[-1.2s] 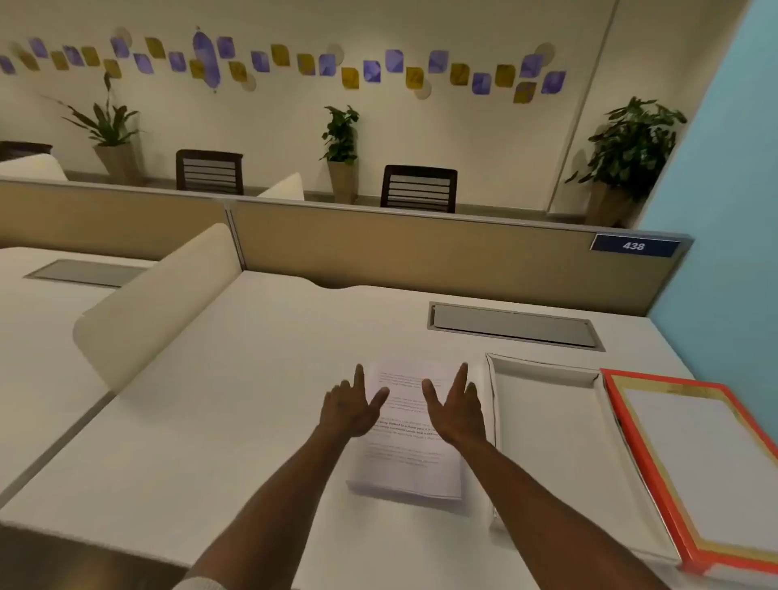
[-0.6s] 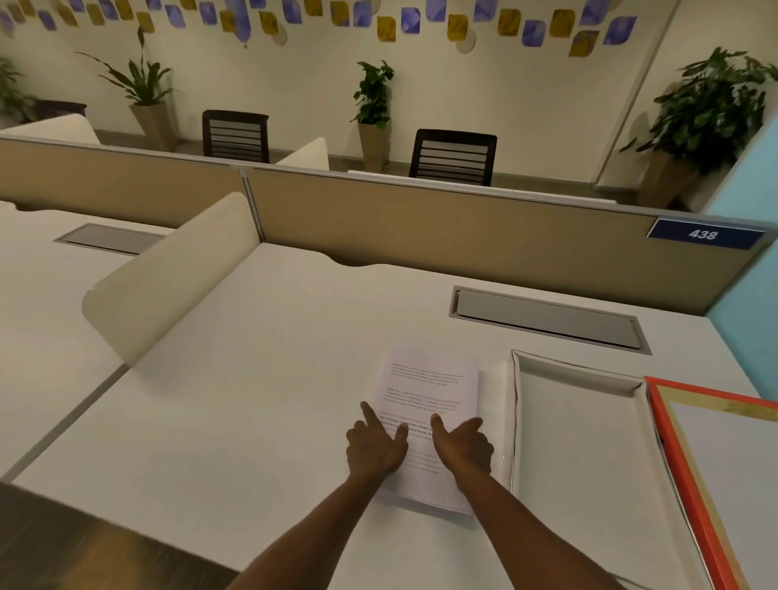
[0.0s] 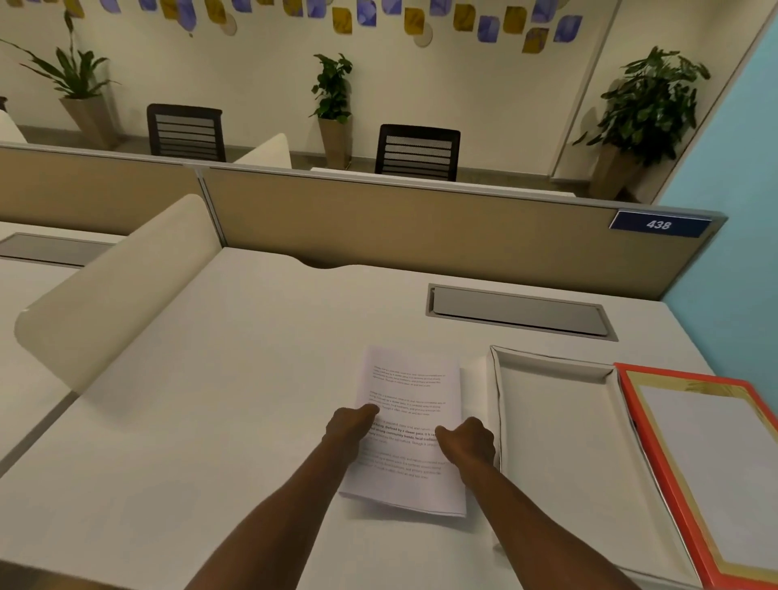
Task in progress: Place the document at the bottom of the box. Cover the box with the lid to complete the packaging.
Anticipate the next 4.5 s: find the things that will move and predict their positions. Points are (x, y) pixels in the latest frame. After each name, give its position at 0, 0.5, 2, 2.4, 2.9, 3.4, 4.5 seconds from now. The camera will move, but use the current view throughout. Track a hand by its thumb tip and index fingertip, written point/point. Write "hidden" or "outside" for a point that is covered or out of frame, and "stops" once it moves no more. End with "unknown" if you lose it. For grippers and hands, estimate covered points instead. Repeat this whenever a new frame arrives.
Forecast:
stack of printed white papers: (408, 428) (414, 426) (582, 447) (582, 450) (583, 453) (586, 454) (610, 450)
left hand: (376, 410)/(361, 422) (400, 397)/(387, 408) (571, 422)/(551, 418) (574, 440)/(551, 419) (566, 422)/(532, 415) (562, 422)/(522, 412) (730, 456)/(658, 415)
right hand: (439, 430)/(452, 436) (445, 439)/(454, 441) (625, 453)/(630, 441) (612, 446)/(617, 435) (602, 450)/(629, 438) (608, 464)/(625, 442) (777, 498)/outside

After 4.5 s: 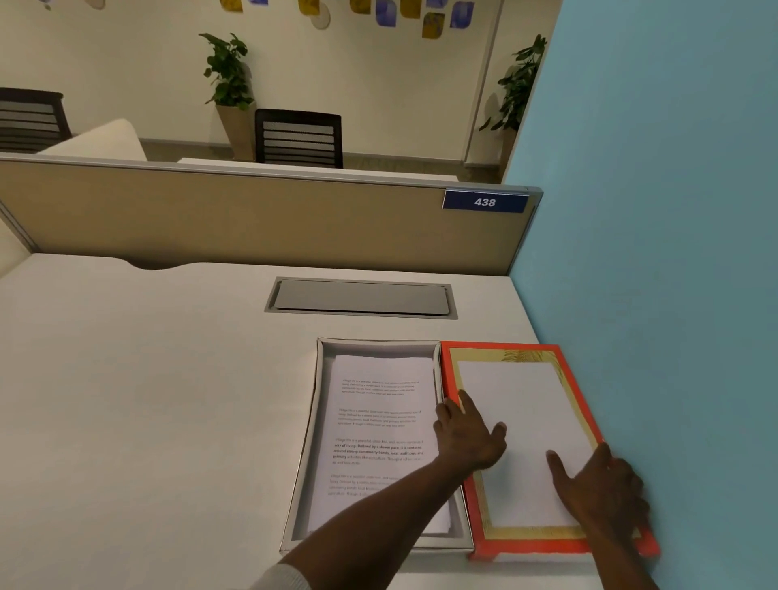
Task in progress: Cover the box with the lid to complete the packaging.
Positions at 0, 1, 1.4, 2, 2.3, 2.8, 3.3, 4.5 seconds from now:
orange and gold bordered box lid: (532, 438) (520, 441) (520, 437) (529, 418) (487, 373) (407, 407) (380, 433) (379, 435)
left hand: (506, 423)/(460, 390) (490, 392)/(455, 393) (485, 381)/(455, 373) (468, 366)/(466, 356) (416, 329)/(430, 332) (341, 371)/(331, 348) (315, 396)/(300, 377) (319, 396)/(306, 377)
right hand: (549, 455)/(605, 458) (549, 458)/(600, 462) (552, 456)/(600, 460) (570, 442)/(619, 440) (569, 397)/(601, 388) (462, 443)/(491, 423) (424, 469)/(464, 442) (409, 469)/(433, 428)

